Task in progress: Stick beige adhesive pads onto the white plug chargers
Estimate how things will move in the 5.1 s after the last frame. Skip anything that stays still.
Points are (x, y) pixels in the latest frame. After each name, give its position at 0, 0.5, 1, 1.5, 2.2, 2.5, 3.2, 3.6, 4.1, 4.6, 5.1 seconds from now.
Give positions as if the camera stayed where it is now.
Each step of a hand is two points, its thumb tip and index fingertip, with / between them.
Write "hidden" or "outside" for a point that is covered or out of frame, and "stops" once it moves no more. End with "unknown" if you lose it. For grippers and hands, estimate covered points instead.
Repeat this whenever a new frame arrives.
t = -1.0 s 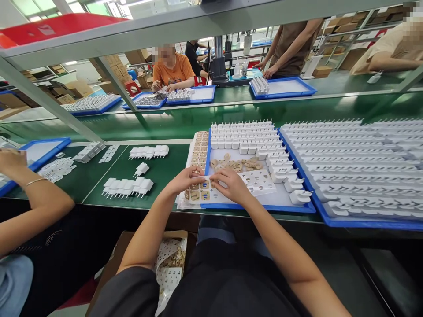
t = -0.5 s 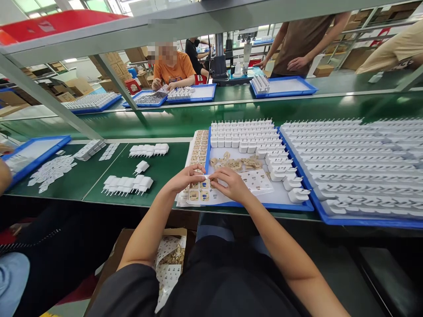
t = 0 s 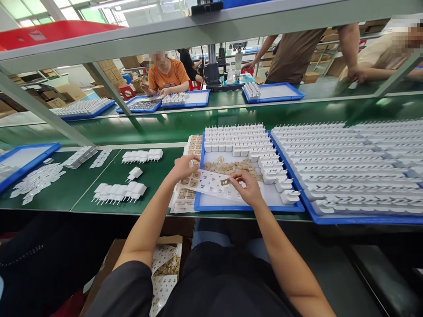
white plug charger: hidden hidden (217, 179) (223, 186) (222, 188) (223, 189) (221, 188) (220, 187) (220, 188) stops
beige adhesive pad: (225, 182) (228, 181) (219, 201) (234, 198) (225, 189) (225, 189) (223, 190) (221, 188) (220, 191) stops
left hand: (201, 167)/(201, 163) (236, 154)/(239, 148) (216, 186)/(212, 169) (221, 194)/(220, 180) (223, 198)/(222, 183) (222, 198)/(222, 183) (222, 199)/(222, 184) (220, 197)/(216, 184) (221, 199)/(217, 188) (221, 200)/(218, 190) (222, 201)/(220, 189)
right hand: (232, 179)/(231, 179) (233, 182)/(231, 183) (224, 195)/(224, 195) (236, 190)/(237, 190) (231, 183)/(232, 182) (230, 184)/(231, 184) (226, 186)/(227, 183) (222, 192)/(224, 182) (224, 187)/(224, 185) (225, 188)/(225, 187) (228, 188)/(226, 187)

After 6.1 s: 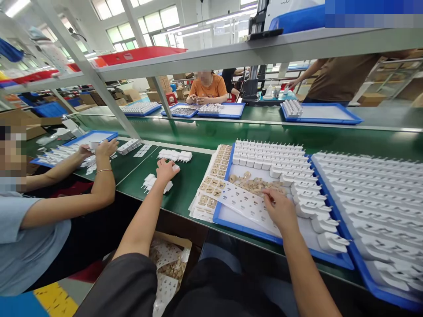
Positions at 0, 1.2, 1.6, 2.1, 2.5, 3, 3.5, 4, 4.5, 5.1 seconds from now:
white backing sheet with beige pads: (238, 199) (245, 203) (243, 206) (243, 206) (246, 205) (246, 205) (246, 202) stops
white plug charger: (174, 168) (157, 165) stops
beige adhesive pad: hidden hidden hidden hidden hidden hidden hidden hidden (223, 182) (234, 175)
left hand: (178, 170)/(174, 166) (216, 179)/(223, 172) (218, 184)/(223, 177) (223, 187)/(226, 181) (224, 186)/(226, 181) (223, 189)/(227, 179) (223, 186)/(226, 176) (220, 186)/(222, 175) (225, 174)/(229, 176) (232, 161)/(231, 155)
right hand: (266, 196)/(261, 193) (234, 190)/(231, 181) (232, 184)/(226, 179) (224, 187)/(222, 185) (225, 187)/(223, 188) (226, 184)/(223, 185) (224, 187)/(223, 181) (232, 179)/(233, 180) (226, 184)/(229, 180) (239, 175)/(237, 176)

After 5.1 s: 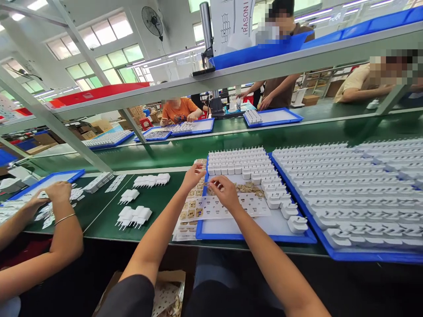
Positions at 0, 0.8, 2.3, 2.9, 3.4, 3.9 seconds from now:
white plug charger: (211, 171) (209, 171) (220, 208) stops
beige adhesive pad: (206, 185) (210, 184) (228, 228) (227, 227) stops
left hand: (206, 172)/(204, 167) (209, 176)/(207, 169) (224, 215)/(223, 203) (223, 215)/(218, 204) stops
right hand: (210, 183)/(209, 185) (213, 182)/(212, 182) (230, 219)/(230, 222) (230, 218)/(231, 221) (228, 219)/(229, 222) (230, 216)/(230, 220)

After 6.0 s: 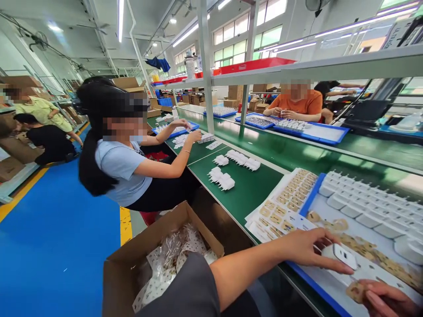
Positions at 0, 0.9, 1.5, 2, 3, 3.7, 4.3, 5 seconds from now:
white plug charger: (340, 257) (341, 255) (351, 263) (353, 265) (354, 263) (362, 262) (369, 272) (374, 279)
beige adhesive pad: (357, 291) (359, 280) (356, 278) (351, 272) (344, 270) (343, 265) (347, 274) (355, 279)
left hand: (353, 277)/(339, 242) (337, 272)/(338, 251) (341, 282)/(347, 261) (345, 285)/(346, 262) (345, 283)/(348, 263) (344, 280)/(341, 258) (345, 283)/(352, 269) (355, 293)/(350, 268)
right hand: (368, 284)/(361, 278) (371, 285)/(374, 284) (371, 281)/(372, 280) (364, 277)/(367, 275) (353, 273)/(361, 273) (353, 274)/(362, 265) (362, 275)/(357, 270) (373, 278)/(361, 270)

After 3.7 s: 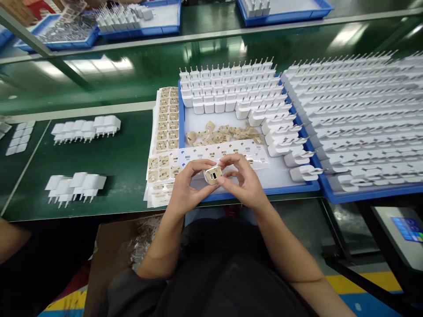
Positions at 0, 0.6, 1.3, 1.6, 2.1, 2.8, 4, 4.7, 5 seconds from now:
white backing sheet with beige pads: (207, 158) (207, 158) (207, 158) (207, 158) (207, 158) (207, 158) (220, 164) (224, 165) (223, 165)
white plug charger: (212, 174) (216, 181) (218, 184) (212, 181) (132, 165) (101, 183) (79, 182) stops
beige adhesive pad: (213, 175) (216, 181) (221, 180) (213, 175) (224, 128) hidden hidden hidden hidden
left hand: (218, 184)/(210, 170) (220, 185)/(216, 175) (225, 188)/(216, 173) (222, 181)/(213, 166) (146, 168)/(135, 152) (111, 180)/(92, 172) (183, 171)/(180, 153) (177, 167)/(179, 154) (177, 168)/(179, 156)
right hand: (219, 178)/(221, 162) (222, 174)/(219, 171) (226, 171)/(222, 168) (223, 180)/(218, 180) (228, 127)/(223, 120) (219, 136)/(217, 135) (190, 159)/(182, 156) (187, 163)/(178, 161) (186, 164)/(182, 166)

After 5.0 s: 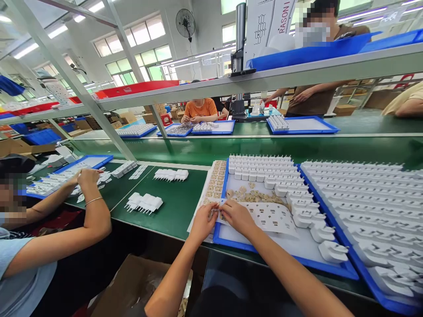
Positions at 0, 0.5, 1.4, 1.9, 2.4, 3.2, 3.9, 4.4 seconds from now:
white plug charger: (238, 175) (238, 175) (235, 208) (248, 223) (248, 225) (248, 226) (247, 224) (248, 227)
beige adhesive pad: hidden (240, 221) (248, 235) (255, 245) (254, 227) (252, 227) (249, 224) (249, 228)
left hand: (216, 212)/(219, 204) (218, 197)/(221, 191) (240, 212)/(235, 197) (251, 233)/(249, 217) (250, 234)/(250, 217) (250, 234)/(252, 219) (249, 232)/(246, 217) (250, 236)/(246, 223)
right hand: (223, 212)/(219, 212) (247, 219)/(245, 221) (254, 231)/(254, 232) (259, 238)/(259, 239) (261, 223)/(261, 223) (257, 222)/(257, 222) (257, 219)/(258, 216) (256, 223)/(249, 221)

